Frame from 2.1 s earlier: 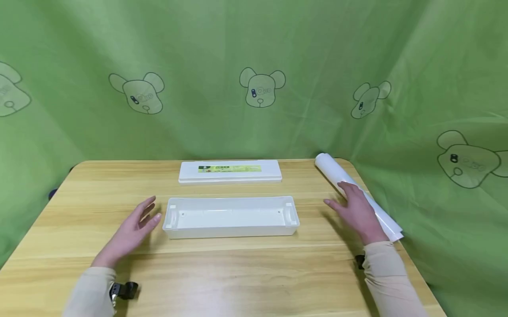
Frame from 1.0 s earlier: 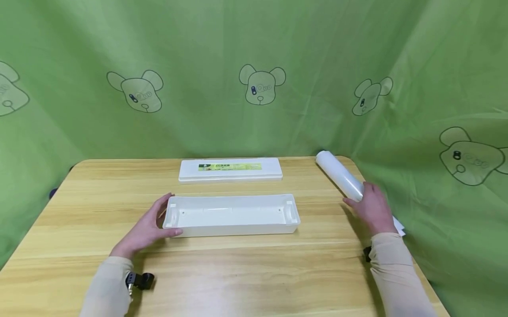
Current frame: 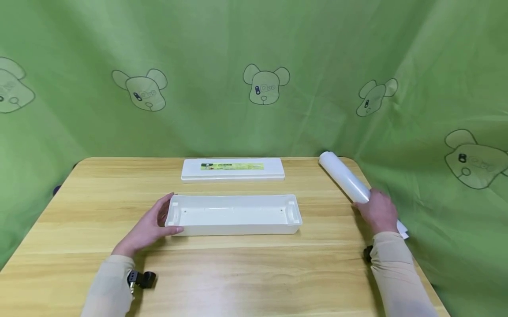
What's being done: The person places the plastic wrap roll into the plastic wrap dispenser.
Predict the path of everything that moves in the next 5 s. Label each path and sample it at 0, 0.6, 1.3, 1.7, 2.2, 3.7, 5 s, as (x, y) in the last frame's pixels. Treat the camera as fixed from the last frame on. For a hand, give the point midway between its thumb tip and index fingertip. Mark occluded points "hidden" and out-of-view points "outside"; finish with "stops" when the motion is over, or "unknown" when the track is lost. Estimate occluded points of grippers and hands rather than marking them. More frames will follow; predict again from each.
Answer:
plastic wrap roll: (361, 194) (359, 193) (350, 186) (343, 183) (332, 180) (292, 185) (262, 195)
right hand: (371, 201) (370, 197) (362, 190) (357, 186) (346, 184) (311, 186) (283, 195)

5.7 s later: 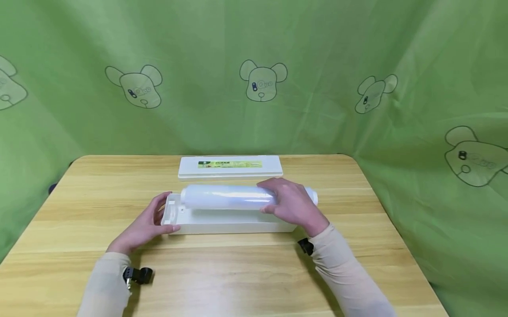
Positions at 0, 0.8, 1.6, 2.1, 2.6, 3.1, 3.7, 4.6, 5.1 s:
plastic wrap roll: (248, 197) (236, 205) (231, 206) (231, 210) stops
right hand: (271, 197) (259, 203) (254, 205) (253, 208) (254, 209) (254, 209) (264, 195) (288, 170) (291, 168)

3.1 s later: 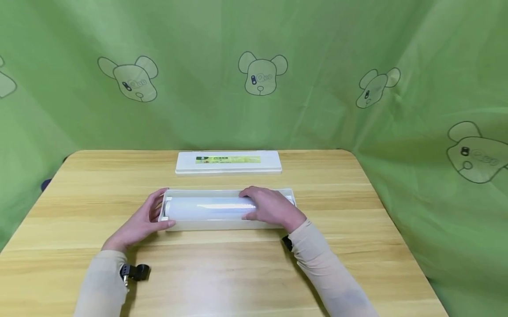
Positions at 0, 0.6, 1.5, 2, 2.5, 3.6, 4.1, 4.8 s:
right hand: (253, 206) (264, 192) (287, 166) (291, 164) (288, 163) (284, 159) (283, 162) (284, 165)

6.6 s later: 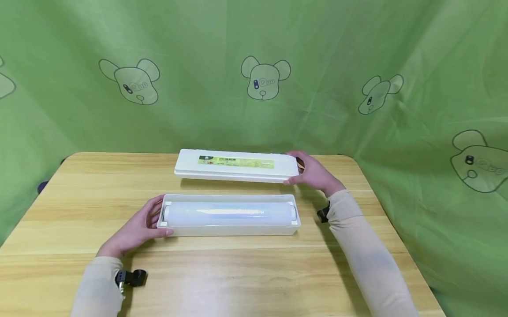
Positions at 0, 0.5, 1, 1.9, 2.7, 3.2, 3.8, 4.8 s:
white dispenser lid with green label: (237, 164) (237, 164) (236, 168) (235, 174) (234, 181) (233, 185) (233, 187) (230, 195)
left hand: (183, 212) (183, 212) (183, 212) (183, 211) (179, 194) (186, 189) (183, 191) (183, 197)
right hand: (298, 168) (300, 168) (300, 171) (301, 178) (302, 184) (301, 186) (302, 189) (302, 196)

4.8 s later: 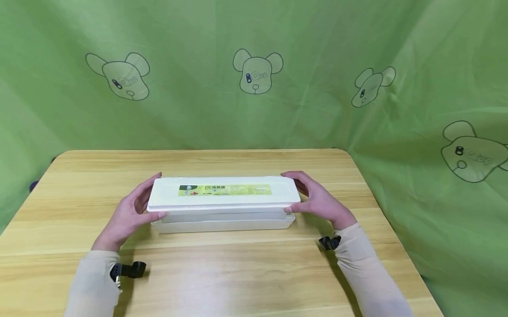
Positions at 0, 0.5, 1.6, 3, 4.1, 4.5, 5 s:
white dispenser lid with green label: (225, 191) (224, 195) (223, 199) stops
left hand: (177, 194) (176, 198) (177, 202) (177, 205) stops
right hand: (296, 191) (295, 195) (294, 199) (296, 204) stops

